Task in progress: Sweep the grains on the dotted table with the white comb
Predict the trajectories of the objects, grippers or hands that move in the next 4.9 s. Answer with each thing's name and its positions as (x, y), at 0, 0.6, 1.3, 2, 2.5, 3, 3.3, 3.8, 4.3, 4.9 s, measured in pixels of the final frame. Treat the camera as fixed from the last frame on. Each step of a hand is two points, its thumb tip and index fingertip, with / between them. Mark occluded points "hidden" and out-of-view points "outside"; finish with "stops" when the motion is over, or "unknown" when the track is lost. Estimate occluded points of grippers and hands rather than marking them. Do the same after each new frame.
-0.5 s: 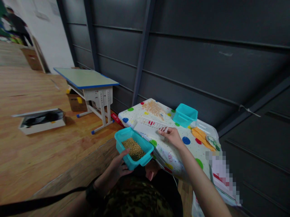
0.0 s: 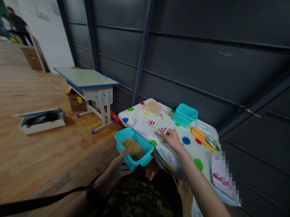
white plastic comb: (150, 128) (148, 122) (143, 119) (141, 122) (141, 123) (151, 111) (143, 122) (147, 116) (152, 112) (152, 113)
right hand: (157, 131)/(158, 135) (152, 128)/(152, 130) (146, 123)/(148, 126) (146, 125)/(147, 128) (145, 126)/(145, 126) (153, 118)/(154, 121) (147, 123)/(149, 126) (150, 119)/(153, 121) (155, 116)/(158, 121) (155, 117)/(158, 122)

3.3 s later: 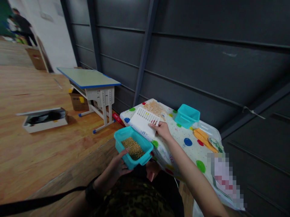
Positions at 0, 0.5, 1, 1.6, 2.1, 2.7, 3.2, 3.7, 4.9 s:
white plastic comb: (145, 122) (149, 116) (154, 113) (153, 113) (151, 116) (150, 116) (149, 118) (148, 119) hidden
right hand: (149, 124)/(151, 127) (152, 119)/(154, 122) (157, 117)/(160, 122) (156, 117)/(160, 122) (155, 118)/(157, 122) (154, 120)/(156, 122) (153, 121)/(157, 124) (152, 122)/(156, 125) unknown

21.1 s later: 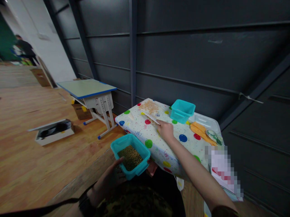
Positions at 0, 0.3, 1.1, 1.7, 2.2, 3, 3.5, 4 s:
white plastic comb: (152, 119) (154, 119) (154, 123) (154, 123) (153, 126) (152, 126) (150, 128) (159, 122)
teal container with beans: (130, 156) (130, 156) (130, 154) (130, 152) (131, 154) (131, 156) (132, 155) (136, 160)
left hand: (120, 171)/(123, 159) (119, 168)/(122, 155) (122, 161)/(124, 155) (124, 160)/(124, 152) (123, 163)/(123, 154) (122, 162)/(123, 155) (123, 166)/(121, 155) (127, 163)/(130, 162)
right hand: (159, 125)/(155, 121) (161, 124)/(156, 119) (163, 129)/(155, 123) (164, 130)/(156, 123) (163, 133)/(155, 125) (163, 133)/(155, 126) (159, 134)/(153, 128) (164, 131)/(161, 128)

